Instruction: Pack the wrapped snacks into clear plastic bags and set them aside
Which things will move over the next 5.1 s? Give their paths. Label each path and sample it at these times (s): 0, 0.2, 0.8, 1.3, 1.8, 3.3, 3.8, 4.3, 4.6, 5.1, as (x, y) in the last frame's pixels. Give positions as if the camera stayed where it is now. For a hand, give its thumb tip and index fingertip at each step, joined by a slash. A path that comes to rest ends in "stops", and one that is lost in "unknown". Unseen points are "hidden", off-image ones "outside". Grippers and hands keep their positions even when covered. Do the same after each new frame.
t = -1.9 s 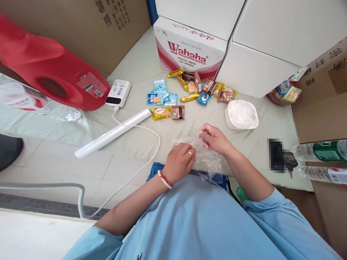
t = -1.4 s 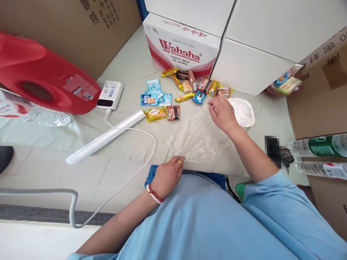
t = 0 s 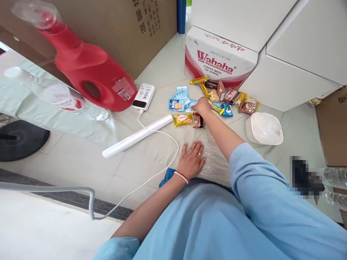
clear plastic bag: (214, 159) (214, 159) (214, 159) (214, 159) (214, 159) (230, 152) (222, 151) (222, 156) (226, 155) (228, 158)
light blue snack packet: (190, 105) (187, 105) (178, 105) (202, 96) (211, 107) (227, 160) (227, 160) (224, 156) stops
light blue snack packet: (181, 97) (181, 97) (180, 100) (201, 89) (207, 104) hidden hidden hidden hidden hidden
left hand: (206, 158)/(205, 145) (206, 158)/(205, 145) (205, 158)/(205, 146) (205, 158)/(205, 146) (205, 158)/(205, 146) (197, 160)/(199, 159) (204, 143)/(201, 132) (200, 143)/(199, 142) (215, 153)/(215, 149) (216, 164)/(223, 159)

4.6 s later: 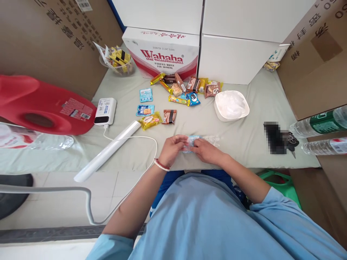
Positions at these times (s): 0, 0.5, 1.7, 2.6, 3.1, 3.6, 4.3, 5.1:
clear plastic bag: (198, 142) (202, 144) (207, 132) (221, 141) (223, 146) (225, 138) (205, 141) (254, 98)
light blue snack packet: (191, 143) (196, 143) (205, 130) (221, 140) (223, 145) (225, 137) (205, 141) (254, 98)
clear round plastic bowl: (118, 63) (118, 63) (117, 59) (147, 85) (166, 68) (209, 138) (208, 141) (255, 97)
yellow snack packets with black band: (119, 56) (119, 56) (118, 53) (144, 78) (151, 87) (157, 94) stops
left hand: (186, 143)/(187, 139) (194, 153)/(200, 146) (125, 79)/(126, 74) (143, 90)/(140, 91) (157, 87)/(154, 92) (204, 156)/(206, 157) (179, 162)/(185, 156) (180, 154)/(183, 151)
right hand: (195, 151)/(188, 152) (213, 143)/(212, 142) (210, 137)/(207, 131) (228, 144)/(227, 140) (232, 147)/(229, 142) (233, 129)/(226, 127) (217, 159)/(211, 155) (264, 108)/(260, 103)

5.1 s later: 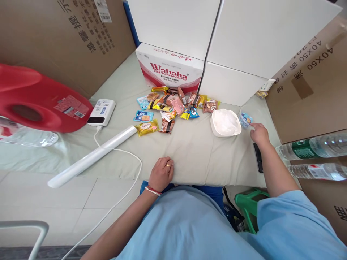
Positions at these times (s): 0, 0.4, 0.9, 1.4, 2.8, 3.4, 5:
clear plastic bag: hidden (231, 119) (188, 158) (190, 158) (186, 156) (189, 156) (186, 148)
left hand: (172, 165)/(176, 163) (172, 165)/(175, 164) (191, 162)/(188, 163) (190, 165)/(189, 164) (177, 157)/(175, 162) (187, 163)/(188, 165) (173, 155)/(171, 156)
right hand: (254, 129)/(251, 125) (235, 116)/(234, 116) (194, 163)/(194, 164) (191, 164)/(192, 165) (194, 158)/(197, 159) (197, 164)/(199, 161) (192, 155)/(189, 155)

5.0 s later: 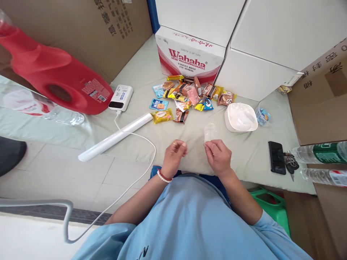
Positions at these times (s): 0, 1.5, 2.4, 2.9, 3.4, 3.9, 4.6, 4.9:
clear plastic bag: (202, 139) (200, 141) (202, 147) (207, 147) (198, 147) stops
pink snack packet: (193, 95) (193, 95) (193, 95) (193, 95) (193, 95) (196, 96) (196, 146) (196, 146)
left hand: (188, 144)/(185, 145) (194, 143)/(189, 142) (182, 146)/(183, 141) (190, 154)/(189, 138) (182, 152)/(181, 138) stops
right hand: (207, 146)/(203, 145) (212, 148)/(209, 148) (220, 149)/(221, 152) (229, 150)/(228, 147) (210, 131)/(209, 127) (195, 104)/(197, 99) (182, 95)/(179, 91) (182, 93)/(182, 94)

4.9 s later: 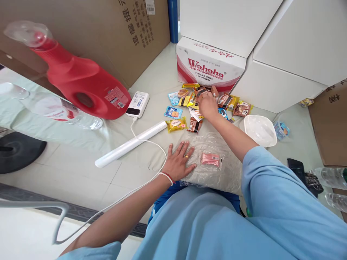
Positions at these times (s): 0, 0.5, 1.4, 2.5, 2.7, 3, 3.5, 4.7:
clear plastic bag: (214, 160) (214, 160) (214, 160) (214, 160) (214, 160) (212, 162) (213, 154) (201, 154)
pink snack packet: hidden (218, 135) (219, 153) (210, 152) (211, 154) (215, 154) (215, 154) hidden
left hand: (195, 165)/(194, 148) (196, 165)/(188, 144) (191, 168)/(187, 148) (188, 175)/(188, 157) (186, 180)/(186, 160) (184, 182)/(194, 177) (185, 148)/(184, 146) (209, 158)/(209, 158)
right hand: (198, 102)/(197, 102) (226, 131)/(225, 131) (218, 159)/(217, 150) (209, 160)/(208, 148) (213, 164)/(211, 149) (230, 191)/(225, 179) (237, 150)/(234, 151) (212, 155)/(210, 153)

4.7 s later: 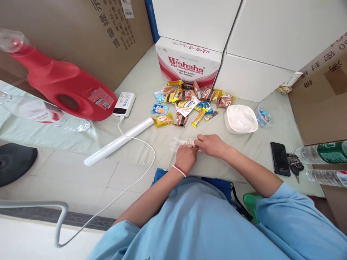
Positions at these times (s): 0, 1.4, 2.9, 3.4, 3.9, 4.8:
clear round plastic bowl: (265, 116) (265, 116) (265, 116) (265, 116) (273, 115) (294, 110)
clear plastic bag: (187, 144) (206, 145) (264, 130) (265, 114) (271, 113) (291, 112)
pink snack packet: hidden (202, 144) (264, 130) (265, 114) (271, 113) (291, 112)
pink snack packet: hidden (202, 143) (264, 128) (265, 113) (271, 112) (290, 111)
left hand: (196, 149)/(197, 149) (199, 152)/(205, 145) (190, 159)/(194, 154) (183, 156)/(186, 154) stops
right hand: (198, 145)/(196, 144) (218, 145)/(217, 142) (267, 133)/(271, 127) (265, 112)/(268, 114) unknown

